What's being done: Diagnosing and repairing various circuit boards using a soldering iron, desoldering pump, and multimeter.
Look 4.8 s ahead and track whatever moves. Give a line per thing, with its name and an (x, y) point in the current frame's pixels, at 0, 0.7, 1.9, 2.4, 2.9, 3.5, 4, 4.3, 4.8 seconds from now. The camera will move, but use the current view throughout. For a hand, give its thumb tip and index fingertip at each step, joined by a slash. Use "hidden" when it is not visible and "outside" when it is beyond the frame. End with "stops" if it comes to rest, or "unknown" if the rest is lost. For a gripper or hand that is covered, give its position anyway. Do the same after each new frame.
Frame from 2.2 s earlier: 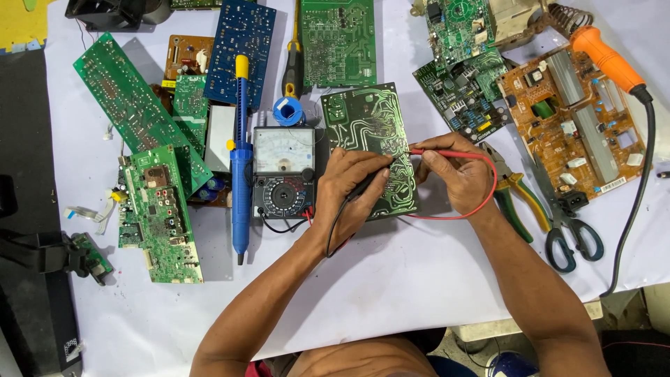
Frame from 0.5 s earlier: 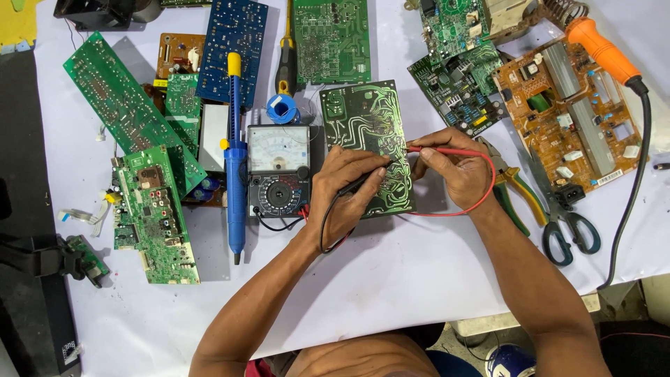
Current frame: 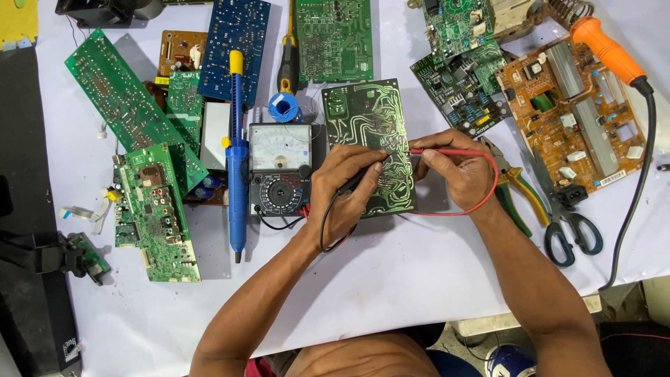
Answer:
left hand: (378, 163)/(385, 151) (379, 165)/(386, 154) (377, 175)/(384, 176) (375, 173)/(383, 174) (376, 174)/(383, 175) (381, 177)/(389, 174) (380, 174)/(389, 167) (384, 178)/(391, 174) (387, 178)/(395, 172)

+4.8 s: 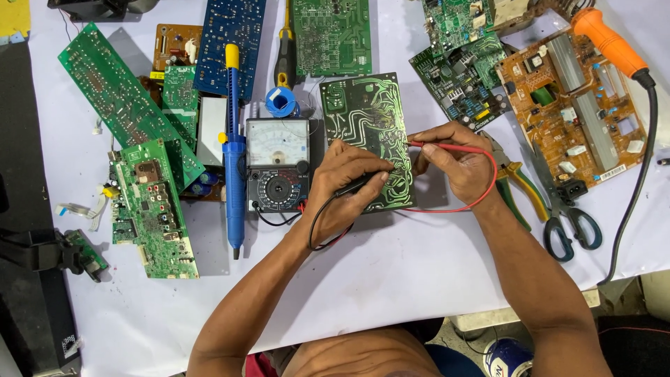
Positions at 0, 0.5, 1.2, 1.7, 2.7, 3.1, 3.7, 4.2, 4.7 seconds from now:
left hand: (385, 173)/(392, 167) (384, 171)/(391, 163) (380, 165)/(387, 155) (379, 165)/(385, 156) (378, 170)/(385, 162) (380, 168)/(388, 160) (376, 164)/(383, 155) (376, 157)/(380, 144) (377, 154)/(382, 142)

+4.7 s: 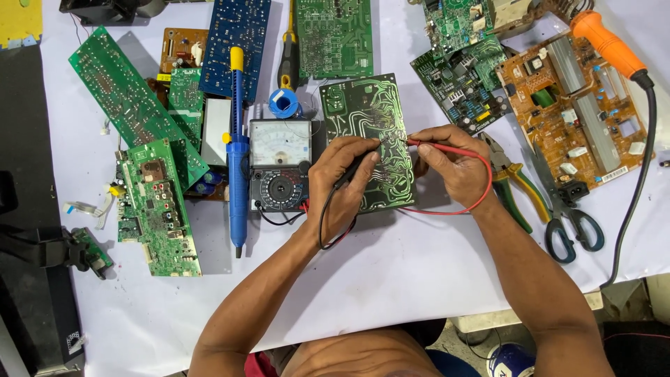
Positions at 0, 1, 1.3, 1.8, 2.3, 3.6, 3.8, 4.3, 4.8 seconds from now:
red multimeter probe: (437, 146) (484, 132) (455, 143) stops
black multimeter probe: (349, 172) (348, 172) (405, 250) stops
blue desoldering pump: (238, 152) (238, 152) (238, 152) (235, 150) (367, 226) (282, 109) (303, 65) (326, 76) (328, 83)
orange soldering iron: (600, 39) (600, 39) (600, 39) (614, 54) (515, 177) (492, 196) (496, 197) (496, 198) (518, 197)
left hand: (375, 154)/(380, 142) (372, 155)/(371, 140) (324, 226)/(357, 187) (237, 199)/(206, 171) (334, 270)/(328, 248) (308, 117)/(329, 79) (316, 61)/(336, 40) (329, 79)/(351, 49) (327, 94)/(354, 43)
right hand: (420, 146)/(416, 135) (459, 126)/(461, 113) (518, 110)/(520, 76) (611, 43)/(611, 33) (534, 201)/(510, 158) (482, 186)/(474, 174) (485, 187)/(479, 173) (487, 188)/(479, 174) (514, 187)/(505, 169)

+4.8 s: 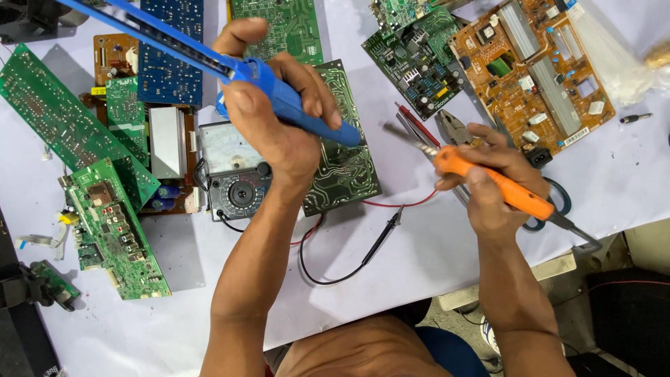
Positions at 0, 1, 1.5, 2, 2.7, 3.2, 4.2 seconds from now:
blue desoldering pump: (254, 82) (366, 229) (222, 81) (254, 76) (361, 236) (325, 229) (212, 71)
orange soldering iron: (479, 175) (534, 158) (457, 178) (459, 176) (503, 171) (487, 164) (421, 171)
left hand: (243, 97)/(269, 35) (365, 251)/(372, 194) (266, 74)/(227, 41) (239, 98)/(261, 45) (349, 250)/(351, 230) (313, 244)/(317, 228) (191, 90)/(223, 44)
right hand: (474, 165)/(465, 147) (574, 200)/(557, 133) (448, 165)/(440, 154) (451, 163)/(440, 155) (525, 200)/(495, 135) (486, 168)/(485, 130) (406, 163)/(404, 150)

